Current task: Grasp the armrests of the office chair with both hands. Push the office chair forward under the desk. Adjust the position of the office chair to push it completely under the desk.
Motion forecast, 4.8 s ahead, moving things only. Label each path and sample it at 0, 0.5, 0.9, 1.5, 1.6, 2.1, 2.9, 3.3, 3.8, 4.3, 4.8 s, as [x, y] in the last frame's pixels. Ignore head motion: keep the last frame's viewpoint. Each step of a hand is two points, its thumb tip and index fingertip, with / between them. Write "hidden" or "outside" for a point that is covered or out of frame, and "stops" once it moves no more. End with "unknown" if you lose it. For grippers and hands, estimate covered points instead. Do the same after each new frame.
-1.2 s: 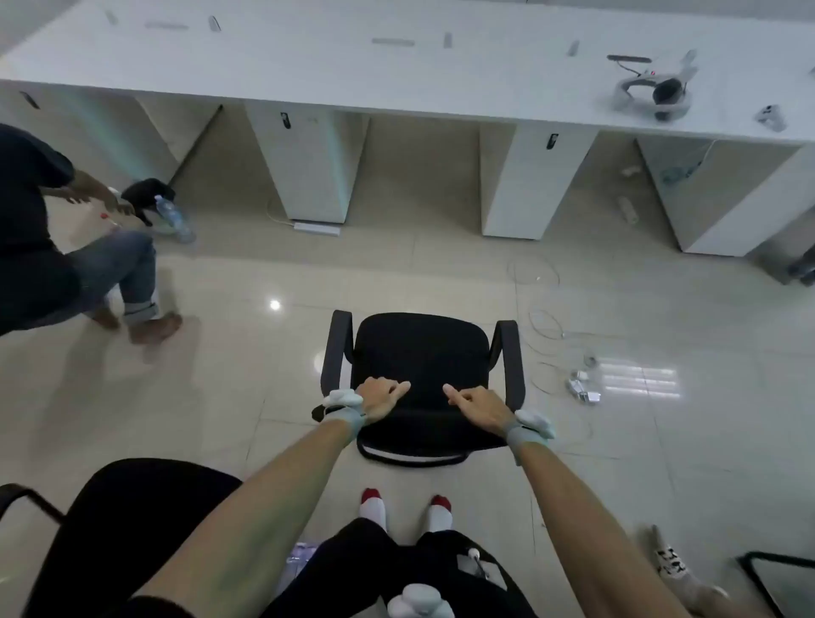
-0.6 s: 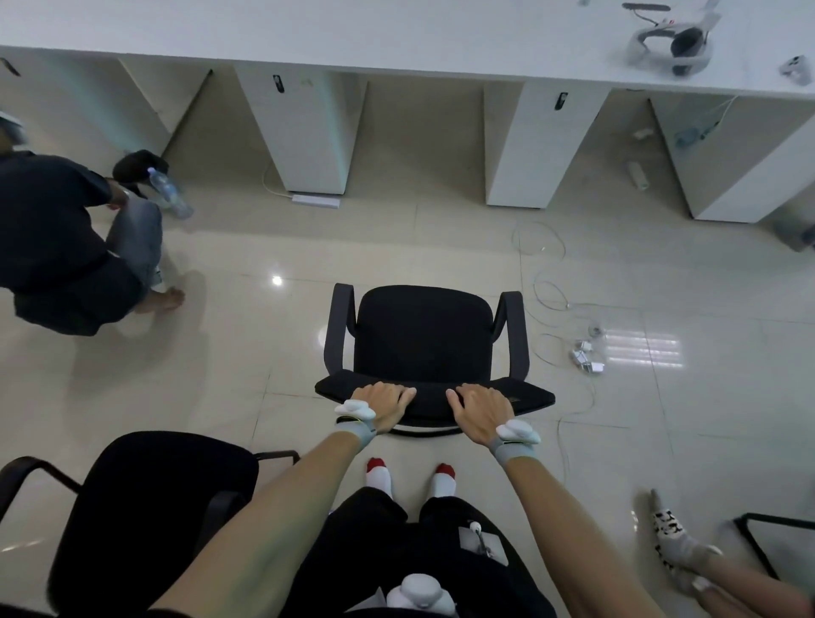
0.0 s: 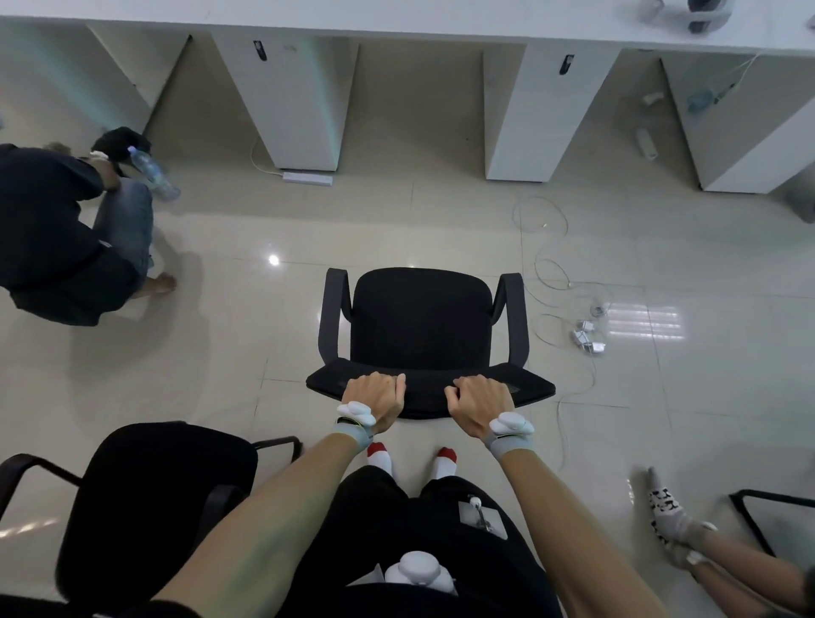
black office chair with armrests: [423, 342] [423, 303] [428, 268] [431, 212] [430, 202] [425, 148] [429, 82] [433, 53] [431, 25] outside outside
left hand: [399, 374]/[382, 399] [400, 330]/[384, 354] [407, 289]/[392, 312] [405, 221]/[392, 244] [405, 209]/[393, 232] [404, 156]/[391, 177] [408, 86]/[396, 107] [412, 55]/[400, 77] [413, 25]/[402, 47] outside/[400, 19] outside/[396, 1]
right hand: [458, 385]/[471, 406] [455, 339]/[467, 359] [457, 298]/[469, 318] [452, 231]/[463, 252] [452, 218]/[462, 239] [447, 164]/[456, 185] [445, 90]/[455, 111] [447, 61]/[457, 82] [446, 29]/[456, 50] [442, 2]/[451, 23] outside/[447, 7]

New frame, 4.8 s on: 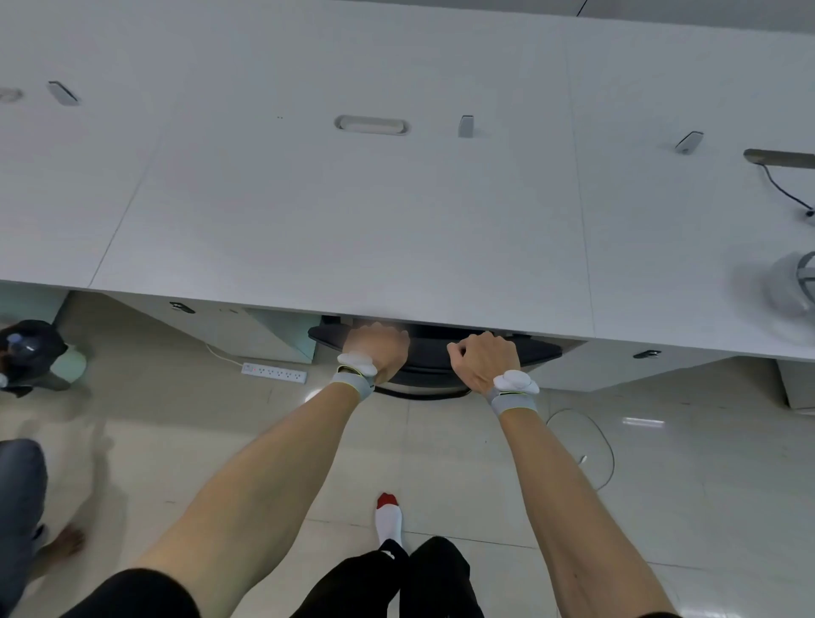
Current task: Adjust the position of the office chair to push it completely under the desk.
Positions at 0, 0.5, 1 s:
right hand: [458, 342]/[471, 367] [457, 335]/[470, 359] [451, 336]/[459, 353]

